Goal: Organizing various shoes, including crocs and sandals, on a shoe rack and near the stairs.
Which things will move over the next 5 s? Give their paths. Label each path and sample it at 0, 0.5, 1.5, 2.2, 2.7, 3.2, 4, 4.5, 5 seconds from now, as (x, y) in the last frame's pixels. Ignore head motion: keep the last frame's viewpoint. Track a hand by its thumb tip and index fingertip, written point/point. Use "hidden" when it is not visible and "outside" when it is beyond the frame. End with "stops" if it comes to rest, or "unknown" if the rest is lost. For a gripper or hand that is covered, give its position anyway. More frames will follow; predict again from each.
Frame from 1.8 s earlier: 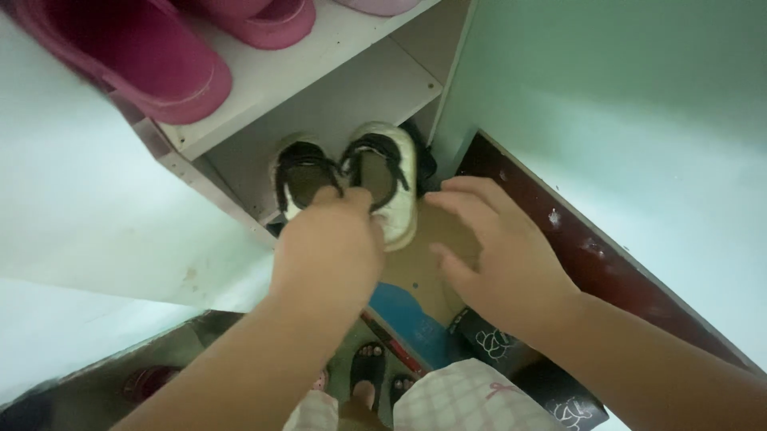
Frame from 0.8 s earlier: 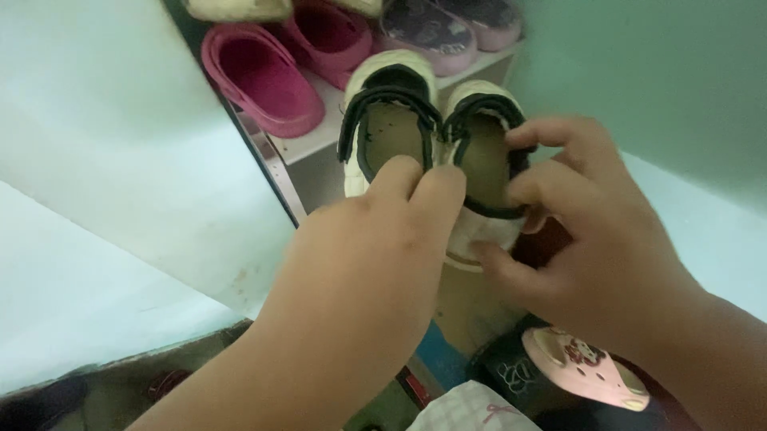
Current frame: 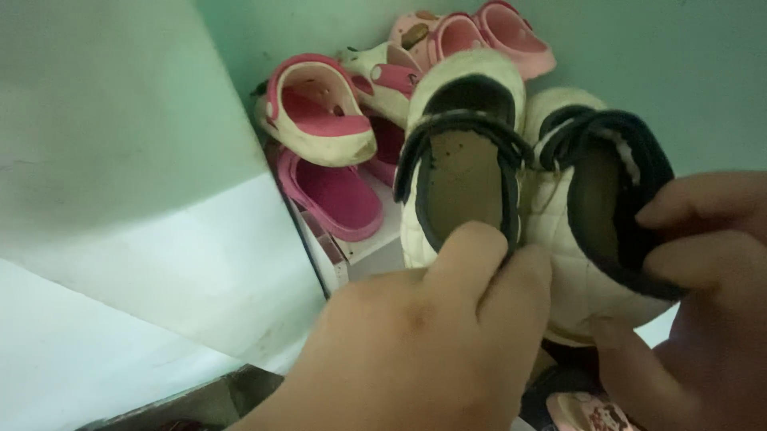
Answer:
pair of white shoes with black straps: (527, 192) (418, 90) (375, 62) hidden hidden hidden hidden hidden hidden
left hand: (509, 333)/(518, 259) (423, 235)/(427, 145) (391, 164)/(409, 99) (444, 324)/(461, 281) (425, 348)/(432, 315) outside/(300, 390) outside outside outside
right hand: (592, 311)/(647, 262) (516, 168)/(544, 128) (468, 121)/(482, 75) (470, 295)/(482, 250) (464, 363)/(465, 320) (350, 410)/(330, 368) outside outside outside

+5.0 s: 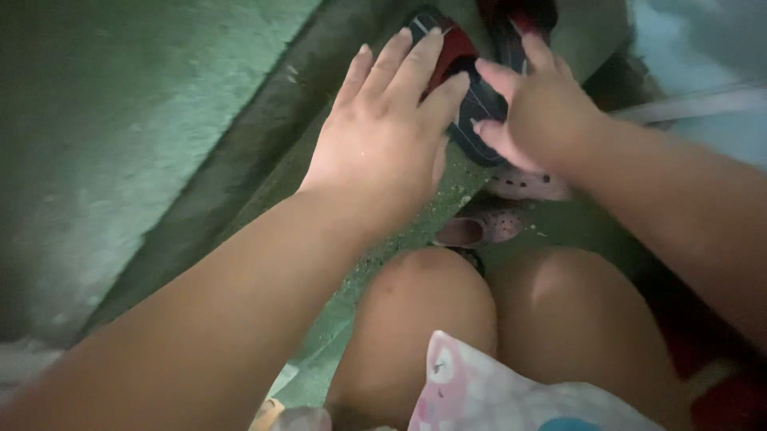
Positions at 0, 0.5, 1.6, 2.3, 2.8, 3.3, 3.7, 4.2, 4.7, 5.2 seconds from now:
pair of red and black slides: (473, 66) (479, 91) (687, 272) outside outside outside outside outside outside outside
left hand: (437, 132)/(460, 76) (421, 127)/(440, 76) (606, 292)/(624, 226) outside outside outside outside outside outside outside
right hand: (481, 130)/(483, 58) (506, 82)/(513, 68) (626, 327)/(635, 311) outside outside outside outside outside outside outside

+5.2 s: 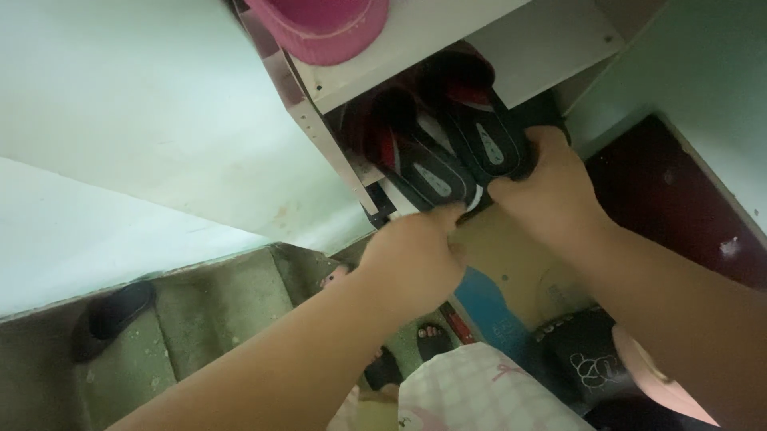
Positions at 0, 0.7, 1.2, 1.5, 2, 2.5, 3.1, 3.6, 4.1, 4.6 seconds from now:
pair of red and black slides: (437, 132) (432, 98) (384, 113) stops
pair of black bear slides: (593, 371) (593, 371) (593, 371) (593, 371) (593, 371) outside outside outside outside outside
left hand: (460, 251)/(454, 206) (440, 207)/(437, 168) (493, 297)/(498, 265) (541, 388)/(546, 357) outside/(622, 427) outside/(625, 411) (611, 425)/(610, 419) outside/(608, 430) outside/(645, 417) (621, 428)/(632, 406)
right hand: (500, 182)/(537, 127) (494, 149)/(527, 98) (513, 285)/(533, 237) (560, 400)/(576, 362) outside outside outside outside outside/(585, 419) outside/(558, 422)

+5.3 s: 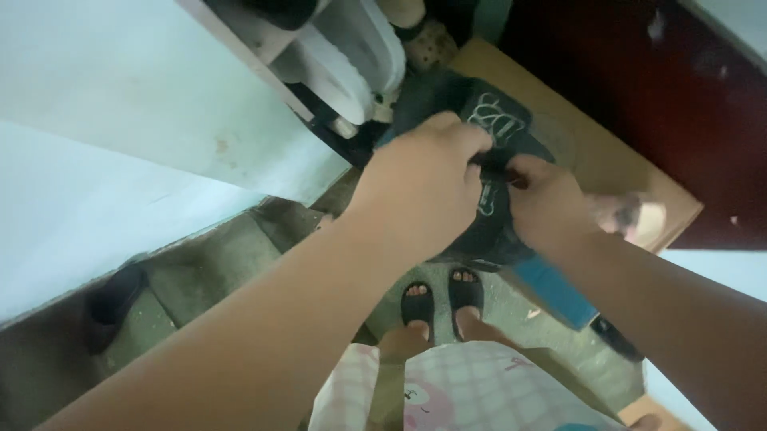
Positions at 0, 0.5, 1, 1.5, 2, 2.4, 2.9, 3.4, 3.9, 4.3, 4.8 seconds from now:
pair of black bear slides: (473, 162) (484, 107) (494, 9) outside outside outside outside outside outside outside outside
left hand: (472, 167)/(477, 150) (398, 164)/(404, 140) (408, 104)/(389, 108) outside outside (412, 16)/(386, 11) (414, 5)/(408, 81) outside/(402, 66) outside/(380, 49) outside outside
right hand: (510, 185)/(503, 177) (516, 126)/(513, 120) (545, 4)/outside outside outside outside outside outside outside outside outside

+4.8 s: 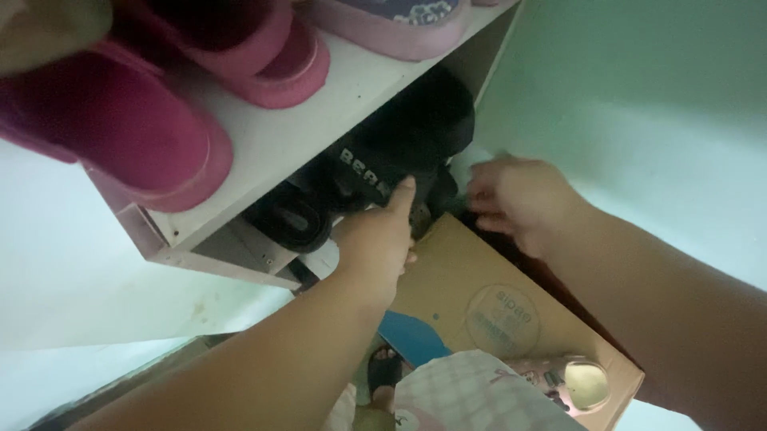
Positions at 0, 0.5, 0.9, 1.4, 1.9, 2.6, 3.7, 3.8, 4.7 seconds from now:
pair of black bear slides: (401, 138) (356, 147) stops
white striped slide: (323, 268) (323, 268) (323, 268) (323, 268) (330, 281) (360, 287) (454, 310) (456, 307) (462, 325)
white striped slide: (353, 240) (353, 240) (353, 240) (353, 240) (364, 247) (424, 271) (516, 343) (519, 343) (510, 356)
left hand: (405, 179)/(378, 229) (405, 237)/(407, 243) (358, 283)/(367, 293) (349, 274)/(356, 296) (364, 281)/(362, 298) (407, 358)/(378, 350) (430, 389)/(403, 341) (430, 389)/(406, 346) outside/(475, 405)
right hand: (472, 170)/(472, 174) (431, 217)/(412, 212) (411, 268)/(411, 271) (396, 254)/(405, 257) (392, 259)/(400, 264) (467, 327)/(467, 332) (487, 426)/outside (487, 421)/outside (520, 430)/(503, 424)

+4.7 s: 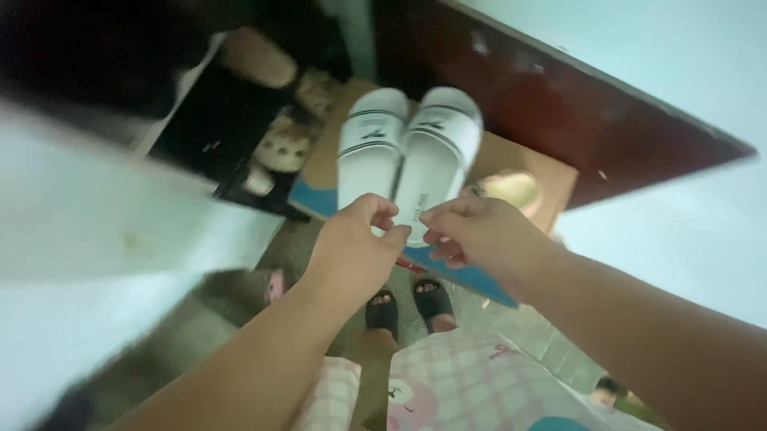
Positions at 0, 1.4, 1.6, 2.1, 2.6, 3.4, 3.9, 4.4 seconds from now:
left hand: (405, 233)/(393, 219) (471, 258)/(458, 240) (459, 255)/(447, 240) (438, 249)/(427, 233) (394, 218)/(385, 203) (244, 245)/(241, 238) (248, 200)/(250, 197) (290, 163)/(299, 165)
right hand: (431, 217)/(426, 225) (492, 245)/(477, 251) (480, 242)/(466, 250) (462, 230)/(449, 235) (409, 208)/(406, 222) (282, 230)/(297, 228) (293, 181)/(299, 186) (344, 144)/(345, 149)

